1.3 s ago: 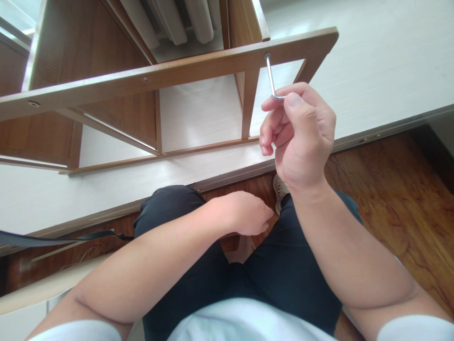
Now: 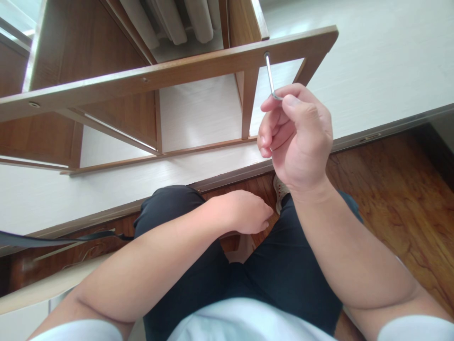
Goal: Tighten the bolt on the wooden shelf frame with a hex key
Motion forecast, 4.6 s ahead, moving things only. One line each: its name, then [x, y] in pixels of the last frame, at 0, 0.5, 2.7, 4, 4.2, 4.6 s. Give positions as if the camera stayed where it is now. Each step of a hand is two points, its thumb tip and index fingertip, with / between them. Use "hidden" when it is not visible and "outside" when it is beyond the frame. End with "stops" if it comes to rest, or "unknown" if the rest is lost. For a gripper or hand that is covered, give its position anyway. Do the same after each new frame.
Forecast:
silver L-shaped hex key: [270, 80] [271, 78] [267, 87] [265, 85] [264, 84] [261, 83]
left hand: [270, 222]/[261, 222] [269, 221]/[262, 223] [268, 66]/[268, 96] [276, 60]/[271, 96] [275, 60]/[271, 96] [273, 55]/[270, 89]
right hand: [284, 94]/[270, 110] [286, 96]/[261, 108] [271, 98]/[261, 115] [263, 111]/[262, 123] [262, 107]/[261, 122] [256, 100]/[258, 115]

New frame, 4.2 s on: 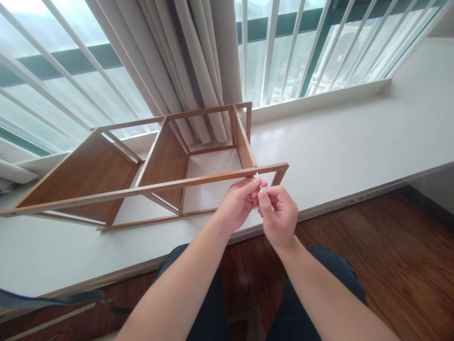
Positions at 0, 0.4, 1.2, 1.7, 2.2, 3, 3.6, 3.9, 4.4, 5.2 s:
right hand: [260, 195]/[260, 201] [256, 193]/[258, 198] [254, 193]/[260, 191] [257, 192]/[259, 194] [260, 191]/[258, 194] [263, 191]/[259, 197] stops

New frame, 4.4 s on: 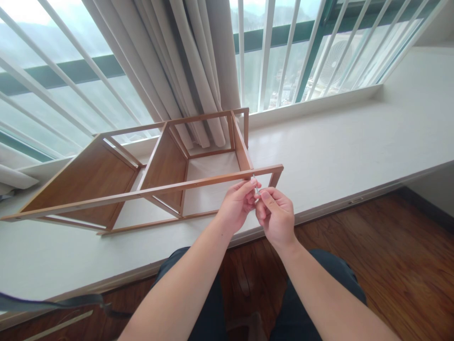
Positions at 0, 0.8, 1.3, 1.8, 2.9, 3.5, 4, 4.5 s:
left hand: [258, 179]/[260, 187] [258, 179]/[256, 191] [259, 179]/[259, 190] [258, 178]/[257, 191] [254, 184]/[255, 197] [259, 180]/[260, 187] [259, 180]/[261, 184] [260, 179]/[263, 185]
right hand: [264, 190]/[257, 198] [262, 191]/[256, 199] [259, 192]/[256, 200] [254, 194]/[257, 200] [254, 196]/[258, 210] [259, 194]/[259, 201] [253, 196]/[258, 201] [257, 192]/[257, 196]

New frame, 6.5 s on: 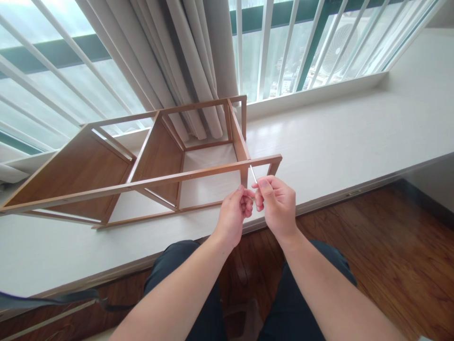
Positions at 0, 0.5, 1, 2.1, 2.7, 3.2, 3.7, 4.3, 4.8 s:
silver L-shaped hex key: [254, 175] [253, 175] [253, 175] [252, 174] [253, 174] [257, 173] [265, 173] [261, 175] [258, 172]
left hand: [245, 185]/[253, 198] [247, 187]/[254, 199] [247, 188]/[253, 200] [247, 189]/[249, 202] [240, 188]/[245, 200] [237, 186]/[243, 197] stops
right hand: [260, 179]/[253, 190] [260, 179]/[252, 191] [261, 178]/[251, 190] [261, 177]/[252, 190] [258, 181]/[252, 193] [260, 176]/[257, 193] [265, 178]/[269, 187] [263, 175]/[262, 191] [261, 178]/[264, 195]

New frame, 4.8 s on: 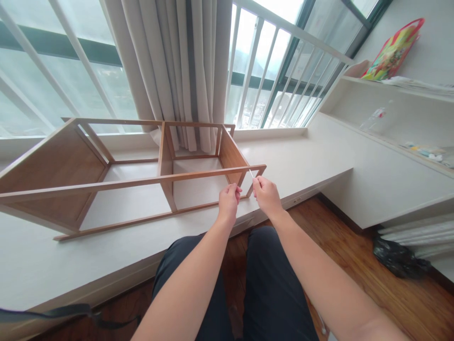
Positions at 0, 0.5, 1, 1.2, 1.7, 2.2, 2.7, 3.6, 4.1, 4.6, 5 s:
silver L-shaped hex key: [252, 175] [253, 178] [253, 177] [252, 175] [242, 236] [232, 247] [236, 253] [232, 253] [236, 255] [241, 256] [251, 245]
three-tier wooden shelf frame: [165, 169] [165, 169] [165, 169] [165, 169] [165, 169] [164, 168] [166, 168] [165, 170] [176, 178] [180, 190] [180, 190]
left hand: [236, 183]/[240, 192] [236, 183]/[239, 192] [235, 184]/[238, 192] [236, 184]/[240, 192] [232, 184]/[236, 191] [239, 186]/[234, 174] [236, 187]/[232, 178] [172, 203]/[166, 203] [182, 222]/[178, 211] [167, 239]/[169, 228] [168, 265]/[169, 248]
right hand: [254, 179]/[256, 191] [256, 178]/[253, 189] [256, 179]/[253, 190] [256, 182]/[255, 192] [249, 230]/[248, 241] [238, 240]/[239, 249] [242, 245]/[243, 254] [236, 245]/[238, 256] [240, 247]/[243, 258] [241, 243]/[246, 254] [255, 232]/[241, 237]

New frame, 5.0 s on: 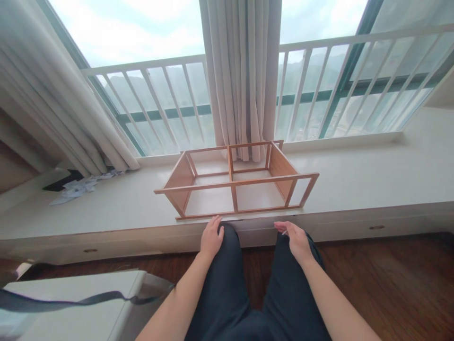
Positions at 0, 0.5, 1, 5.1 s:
silver L-shaped hex key: [283, 233] [262, 246] hidden [244, 264]
left hand: [222, 227]/[223, 219] [239, 251]/[244, 257] [222, 275]/[225, 292] [245, 271]/[245, 283]
right hand: [286, 221]/[276, 226] [255, 233]/[251, 231] [213, 274]/[207, 278] unknown

